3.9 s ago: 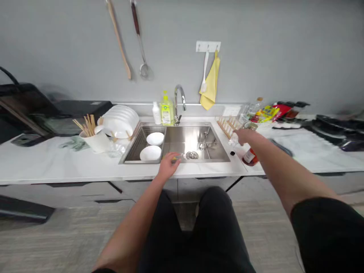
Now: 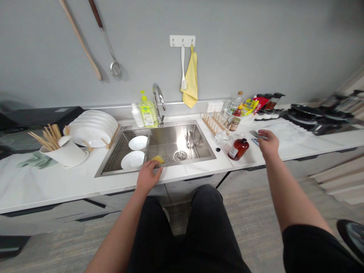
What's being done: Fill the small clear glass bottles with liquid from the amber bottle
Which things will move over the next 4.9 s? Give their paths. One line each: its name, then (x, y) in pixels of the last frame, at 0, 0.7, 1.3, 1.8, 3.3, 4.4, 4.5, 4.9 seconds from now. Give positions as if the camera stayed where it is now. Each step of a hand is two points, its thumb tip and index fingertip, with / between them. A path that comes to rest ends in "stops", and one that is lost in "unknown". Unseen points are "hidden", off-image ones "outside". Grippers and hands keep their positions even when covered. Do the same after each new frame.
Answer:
amber bottle: (238, 149) (238, 149) (238, 149) (239, 149) (186, 196) (193, 209) (195, 204) (240, 152)
black bottle cap: (218, 149) (202, 163) (180, 182) (147, 168) hidden (182, 202) (184, 200) (247, 144)
left hand: (161, 167)/(160, 164) (161, 168)/(160, 165) (181, 185)/(185, 179) (147, 163)/(149, 165) (181, 182)/(171, 200) (184, 205)/(187, 201) (185, 203)/(189, 195) (141, 169)/(140, 167)
right hand: (257, 140)/(257, 132) (217, 152)/(215, 151) (180, 182)/(179, 177) (230, 153)/(253, 146) (191, 200)/(187, 181) (193, 237)/(183, 199) (196, 227)/(187, 189) (231, 155)/(244, 146)

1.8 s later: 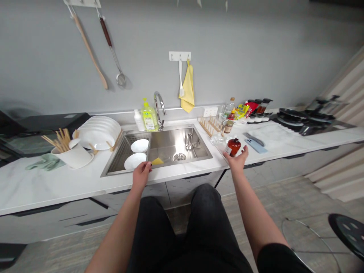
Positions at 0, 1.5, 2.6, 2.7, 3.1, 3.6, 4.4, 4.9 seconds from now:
amber bottle: (233, 148) (186, 188) (193, 197) (194, 194) (233, 150) stops
black bottle cap: (150, 166) hidden (183, 189) (184, 188) (239, 142) stops
left hand: (150, 161)/(151, 164) (181, 174)/(173, 191) (185, 193)/(187, 190) (185, 191)/(188, 185) (144, 168)/(143, 167) stops
right hand: (224, 152)/(244, 145) (190, 193)/(187, 175) (193, 220)/(183, 190) (195, 213)/(187, 182) (226, 153)/(236, 145) (229, 154)/(244, 148) (208, 162)/(207, 158) (230, 151)/(248, 148)

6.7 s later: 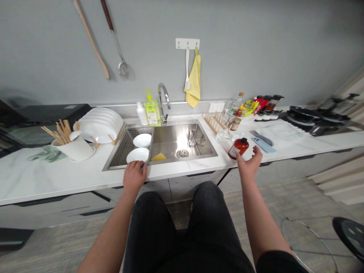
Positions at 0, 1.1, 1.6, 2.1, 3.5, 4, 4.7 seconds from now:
small clear glass bottle: hidden hidden hidden (245, 149) (180, 164) stops
white pump top with tube: hidden hidden hidden (238, 151) (177, 160) stops
left hand: (145, 164)/(145, 163) (145, 165)/(145, 163) (145, 165)/(145, 163) (146, 165)/(144, 161) (179, 163)/(180, 155) (180, 161)/(178, 156) (178, 163)/(174, 150)

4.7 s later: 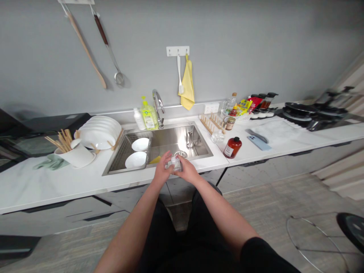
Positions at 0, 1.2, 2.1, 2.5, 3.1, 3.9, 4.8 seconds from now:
amber bottle: (232, 148) (232, 148) (232, 148) (232, 148) (232, 148) (233, 147) (187, 197)
black bottle cap: (237, 140) (237, 140) (237, 140) (237, 140) (237, 140) (237, 139) (174, 191)
white pump top with tube: (173, 161) (169, 153) (146, 159) (87, 177) (95, 171) hidden hidden
left hand: (172, 164)/(168, 152) (172, 156)/(169, 147) (146, 160)/(141, 160) (97, 171)/(91, 173) (101, 171)/(94, 171) (96, 180)/(82, 179) (181, 192)/(182, 187)
right hand: (172, 174)/(175, 155) (172, 174)/(175, 154) (173, 173)/(175, 154) (173, 173)/(176, 153) (173, 174)/(179, 151) (224, 151)/(240, 142) (185, 215)/(180, 188)

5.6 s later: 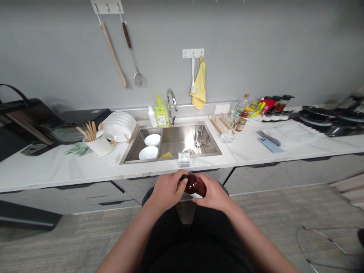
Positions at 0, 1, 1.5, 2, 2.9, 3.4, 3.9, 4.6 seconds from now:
amber bottle: (195, 187) (217, 160) (215, 152) (214, 154) (204, 149) (188, 129) (185, 135) (185, 136)
black bottle cap: (184, 178) (105, 163) (111, 156) stops
small clear glass bottle: (184, 159) (184, 159) (184, 159) (184, 159) (181, 156) (175, 131) (174, 132) (174, 134)
left hand: (186, 178)/(187, 176) (113, 161)/(108, 161) (113, 156)/(110, 157) unknown
right hand: (194, 201)/(190, 180) (210, 165)/(216, 157) (209, 158)/(215, 149) (208, 160)/(213, 151) (198, 156)/(204, 143) (183, 134)/(186, 125) (185, 141)/(183, 134) (186, 143)/(182, 135)

